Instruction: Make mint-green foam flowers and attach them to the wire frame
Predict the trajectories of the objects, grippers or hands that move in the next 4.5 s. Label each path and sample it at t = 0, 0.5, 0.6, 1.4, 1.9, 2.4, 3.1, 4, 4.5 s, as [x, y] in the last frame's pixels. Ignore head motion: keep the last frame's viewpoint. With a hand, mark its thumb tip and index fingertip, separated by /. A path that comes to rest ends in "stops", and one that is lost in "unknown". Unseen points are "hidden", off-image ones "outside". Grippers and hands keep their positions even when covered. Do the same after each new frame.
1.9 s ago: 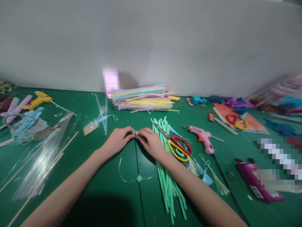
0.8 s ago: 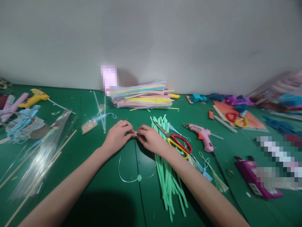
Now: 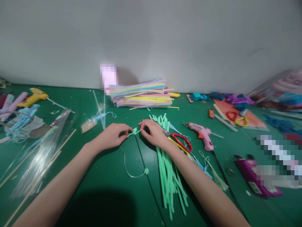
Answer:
wire frame with dark stem and green bud: [141, 153] [139, 150] [138, 151] [151, 124] [141, 93] [123, 103] [136, 104] [130, 112] [130, 112]
coiled mint-green pipe cleaner: [135, 131] [133, 129] [133, 128] [151, 101] [164, 95] [169, 104] [185, 114] [165, 102] [166, 103]
left hand: [128, 135]/[127, 139] [125, 133]/[122, 138] [124, 133]/[122, 137] [138, 117]/[136, 113] [150, 106]/[155, 108] [146, 116]/[160, 111] [161, 128]/[180, 125] [154, 109]/[156, 112] [164, 109]/[160, 113]
right hand: [141, 130]/[141, 131] [142, 128]/[143, 130] [141, 128]/[142, 130] [161, 110]/[160, 112] [168, 119]/[170, 119] [205, 113]/[202, 105] [190, 120]/[188, 130] [174, 123]/[183, 113] [174, 121]/[171, 122]

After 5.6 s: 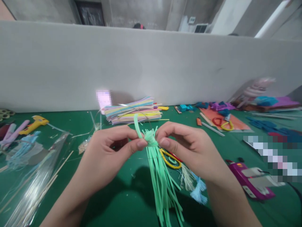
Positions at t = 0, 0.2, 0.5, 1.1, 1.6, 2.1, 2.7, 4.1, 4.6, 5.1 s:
wire frame with dark stem and green bud: [120, 140] [122, 144] [119, 137] [118, 136] [115, 143] [116, 146] [119, 150] [118, 146] [100, 136] [117, 133]
coiled mint-green pipe cleaner: [150, 137] [152, 144] [145, 132] [144, 129] [144, 132] [149, 136] [154, 148] [147, 137] [149, 131] [154, 125]
left hand: [147, 139]/[141, 150] [149, 146]/[147, 156] [142, 135]/[139, 145] [140, 132]/[137, 142] [138, 138]/[141, 148] [145, 141]/[147, 145] [146, 150]/[150, 155] [144, 140]/[147, 142] [134, 137]/[144, 132] [132, 138]/[142, 138]
right hand: [157, 139]/[158, 145] [159, 145]/[159, 151] [153, 129]/[154, 132] [151, 133]/[150, 133] [148, 136]/[145, 132] [153, 135]/[155, 134] [155, 129]/[155, 141] [149, 132]/[146, 134] [163, 119]/[159, 138] [159, 126]/[157, 137]

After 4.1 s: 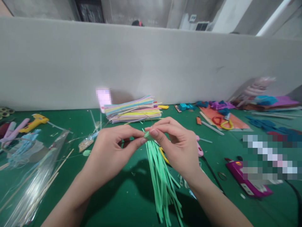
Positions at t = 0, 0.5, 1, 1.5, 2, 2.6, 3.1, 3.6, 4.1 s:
wire frame with dark stem and green bud: [118, 144] [100, 134] [117, 130] [107, 135] [106, 137] [105, 134] [106, 134] stops
coiled mint-green pipe cleaner: [147, 135] [149, 129] [154, 122] [146, 125] [141, 129] [138, 129] [140, 130] [142, 135] [143, 136]
left hand: [144, 137]/[147, 140] [134, 134]/[144, 130] [132, 136]/[142, 136] [138, 134]/[138, 126] [140, 132]/[138, 135] [135, 130]/[133, 135] [137, 132]/[135, 137] [140, 136]/[136, 143] [142, 137]/[139, 141]
right hand: [149, 130]/[146, 132] [163, 117]/[159, 136] [159, 124]/[157, 135] [151, 126]/[150, 136] [142, 133]/[141, 141] [143, 134]/[143, 140] [142, 135]/[143, 141] [146, 127]/[144, 133] [144, 128]/[147, 135]

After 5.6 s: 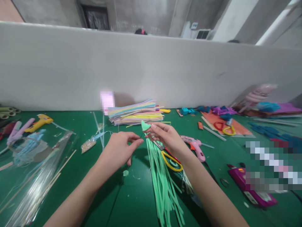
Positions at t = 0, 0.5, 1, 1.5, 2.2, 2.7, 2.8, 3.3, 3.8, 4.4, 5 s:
wire frame with dark stem and green bud: [134, 153] [127, 176] [130, 184] [132, 186] [136, 184] [134, 191] [134, 192] [134, 194] [135, 188] stops
coiled mint-green pipe cleaner: [145, 126] [137, 140] [135, 148] [136, 151] [137, 149] [139, 155] [140, 157] [140, 159] [140, 154] [137, 155] [136, 154]
left hand: [144, 140]/[142, 143] [135, 136]/[134, 132] [135, 142]/[133, 147] [135, 148]/[133, 152] [136, 147]/[133, 150] [136, 154]/[134, 158] [136, 154]/[134, 159] [137, 155]/[134, 163] [136, 152]/[137, 152] [141, 156]/[139, 158] [138, 151]/[136, 154]
right hand: [150, 126]/[146, 126] [141, 139]/[140, 140] [135, 149]/[137, 151] [136, 154]/[135, 146] [139, 154]/[138, 145] [144, 157]/[143, 158] [146, 158]/[145, 160] [144, 159]/[143, 156] [147, 151]/[148, 151] [144, 151]/[144, 152] [143, 148]/[142, 150]

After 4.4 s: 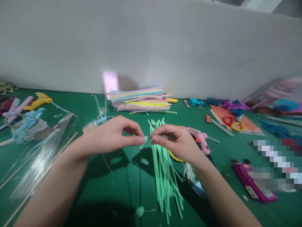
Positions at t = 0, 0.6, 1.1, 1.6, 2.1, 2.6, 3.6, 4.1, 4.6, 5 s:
wire frame with dark stem and green bud: [141, 177] [141, 174] [141, 174] [147, 181] [147, 181] [134, 160] [131, 155] stops
coiled mint-green pipe cleaner: [143, 142] [141, 141] [139, 139] [148, 147] [145, 146] [129, 133] stops
long mint-green pipe cleaner: hidden hidden hidden hidden hidden hidden [200, 148] [170, 119] [160, 123] [156, 128]
left hand: [148, 143]/[145, 145] [145, 138]/[142, 141] [136, 125]/[133, 132] [149, 142]/[144, 147] [148, 145]/[144, 148] [130, 135]/[127, 137] [108, 103]/[106, 106] [108, 108]/[106, 107] [116, 121]/[115, 117] [121, 138]/[122, 135]
right hand: [151, 139]/[151, 140] [150, 135]/[149, 137] [150, 135]/[149, 136] [148, 143]/[148, 145] [148, 142]/[149, 146] [163, 128]/[164, 132] [183, 110]/[182, 100] [160, 117]/[155, 121] [152, 123]/[150, 129] [146, 129]/[147, 133]

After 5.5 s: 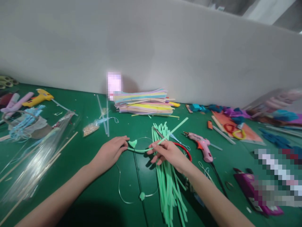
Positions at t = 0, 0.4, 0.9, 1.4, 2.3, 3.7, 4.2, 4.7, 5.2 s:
coiled mint-green pipe cleaner: [133, 143] [133, 143] [136, 144] [139, 148] [137, 147] hidden hidden hidden [137, 143]
long mint-green pipe cleaner: [159, 143] [157, 140] [157, 138] [140, 127] [136, 124] [119, 127] [121, 126] [123, 127] [104, 147]
left hand: [127, 146]/[127, 150] [127, 150]/[129, 153] [133, 151]/[136, 150] [136, 147]/[138, 147] [132, 145]/[135, 146] [135, 144]/[136, 142] [135, 144]/[135, 142] [134, 146]/[137, 139] [133, 145]/[132, 147]
right hand: [151, 143]/[149, 148] [146, 147]/[146, 149] [146, 147]/[142, 148] [142, 145]/[138, 143] [142, 145]/[140, 144] [139, 147]/[133, 145] [140, 144]/[135, 145] [138, 146]/[135, 145] [142, 144]/[141, 145]

